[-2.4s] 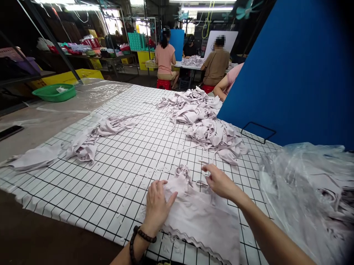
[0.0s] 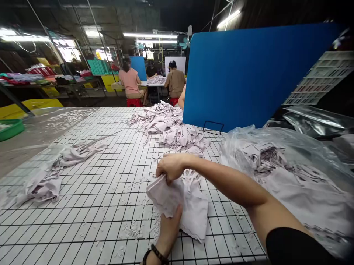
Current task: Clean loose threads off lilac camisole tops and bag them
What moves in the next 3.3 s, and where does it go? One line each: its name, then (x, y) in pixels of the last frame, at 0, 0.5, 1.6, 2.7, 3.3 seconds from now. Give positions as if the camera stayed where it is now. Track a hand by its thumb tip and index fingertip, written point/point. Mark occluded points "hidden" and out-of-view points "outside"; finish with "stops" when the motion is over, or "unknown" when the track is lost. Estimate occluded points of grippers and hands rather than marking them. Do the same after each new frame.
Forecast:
stack of lilac camisoles: (180, 202) (201, 183) (205, 228) (258, 145) (255, 145)
left hand: (182, 205)/(175, 200) (184, 208)/(183, 200) (210, 174)/(204, 170) (239, 134)/(235, 135) (232, 139)/(232, 131)
right hand: (170, 185)/(167, 180) (219, 153)/(216, 147) (236, 218)/(224, 218) (275, 136)/(275, 138) (271, 138)/(273, 136)

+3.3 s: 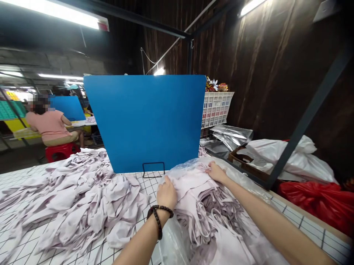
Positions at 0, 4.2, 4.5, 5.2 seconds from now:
stack of lilac camisoles: (195, 188) hidden hidden (195, 228)
left hand: (168, 191)/(167, 178) outside unknown

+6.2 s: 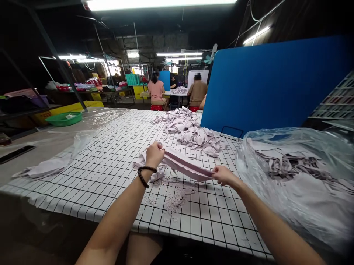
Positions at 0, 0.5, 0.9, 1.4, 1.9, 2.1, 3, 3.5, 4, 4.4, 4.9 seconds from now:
single lilac camisole: (187, 166) (193, 146) (191, 149) (159, 172) (161, 165) (162, 161) (206, 142) (216, 127) (197, 179) (195, 184) (197, 186)
left hand: (163, 152)/(163, 150) (160, 138)/(160, 135) (164, 137)/(165, 136) (168, 143)/(168, 144) (165, 132)/(164, 133) (161, 127)/(159, 128) (181, 141)/(177, 142) (212, 144)/(212, 146) (226, 199)/(230, 202) (179, 191)/(183, 186) (195, 190)/(198, 189)
right hand: (211, 177)/(213, 173) (225, 143)/(228, 140) (222, 144)/(218, 149) (211, 169)/(218, 172) (161, 188)/(164, 177) (172, 177)/(171, 176) (232, 133)/(237, 132) (219, 101)/(218, 98) (174, 196)/(167, 193) (224, 207)/(213, 204) (213, 170)/(208, 169)

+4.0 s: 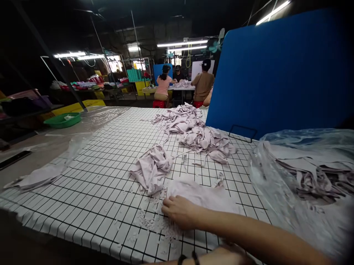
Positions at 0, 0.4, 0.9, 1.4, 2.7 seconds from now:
single lilac camisole: (202, 199) (199, 203) (202, 206) (198, 207) (201, 205)
left hand: (243, 237)/(247, 238) (179, 214)/(185, 206) (200, 214)/(203, 212) (223, 215)/(226, 202) (217, 182)/(219, 179)
right hand: (174, 220)/(165, 215) (237, 237)/(223, 231) (222, 184)/(216, 183) (233, 160)/(235, 159) (229, 170)/(222, 171)

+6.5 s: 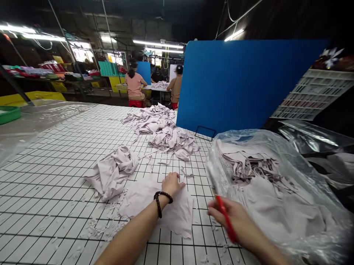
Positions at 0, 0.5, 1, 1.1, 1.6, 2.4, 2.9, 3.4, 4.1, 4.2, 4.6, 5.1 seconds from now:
single lilac camisole: (158, 206) (157, 205) (157, 203) (157, 203) (158, 204) (158, 203) (159, 203) (152, 200) (149, 203) (150, 201) stops
red and yellow scissors: (222, 208) (183, 177) (191, 176) (192, 175) (182, 179) (186, 177) (187, 176) (191, 197) (170, 193) (172, 193) (181, 194) (191, 198)
left hand: (184, 184)/(179, 177) (178, 180)/(179, 178) (182, 181)/(181, 179) (181, 182)/(180, 175) (178, 183)/(178, 180) (183, 178)/(186, 178) (182, 185)/(179, 166) (168, 196)/(172, 202) (167, 198)/(170, 204) (169, 197)/(171, 202) (172, 194)/(173, 201) (174, 193)/(176, 197)
right hand: (210, 209)/(212, 209) (184, 180)/(183, 180) (182, 178)/(186, 178) (183, 177)/(187, 177) (186, 183)/(184, 183) (184, 179)/(184, 180) (183, 183)/(182, 176) (180, 201)/(185, 201) (170, 200)/(170, 195) (172, 197)/(171, 193) (176, 194)/(176, 192) (186, 202)/(193, 201)

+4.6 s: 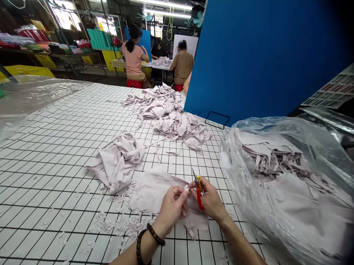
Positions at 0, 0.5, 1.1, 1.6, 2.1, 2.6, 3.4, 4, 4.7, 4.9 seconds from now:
single lilac camisole: (164, 195) (163, 194) (163, 194) (163, 195) (164, 195) (164, 195) (168, 199) (173, 198) (168, 201) (169, 201)
red and yellow scissors: (198, 189) (208, 194) (206, 200) (206, 200) (207, 200) (210, 198) (192, 158) (164, 165) (169, 168) (158, 169)
left hand: (189, 190)/(188, 196) (191, 189)/(191, 191) (190, 190)/(190, 192) (191, 191)/(192, 193) (192, 191)/(192, 193) (192, 192)/(192, 193) (180, 183)/(182, 181) (163, 174)/(166, 171) (161, 177)/(164, 176) (162, 178)/(166, 180)
right hand: (192, 189)/(192, 186) (203, 197)/(211, 196) (202, 207)/(207, 201) (201, 202)/(209, 203) (201, 201)/(210, 201) (201, 199)/(213, 203) (194, 162)/(193, 158) (166, 167)/(166, 165) (165, 174)/(166, 173) (156, 176)/(160, 172)

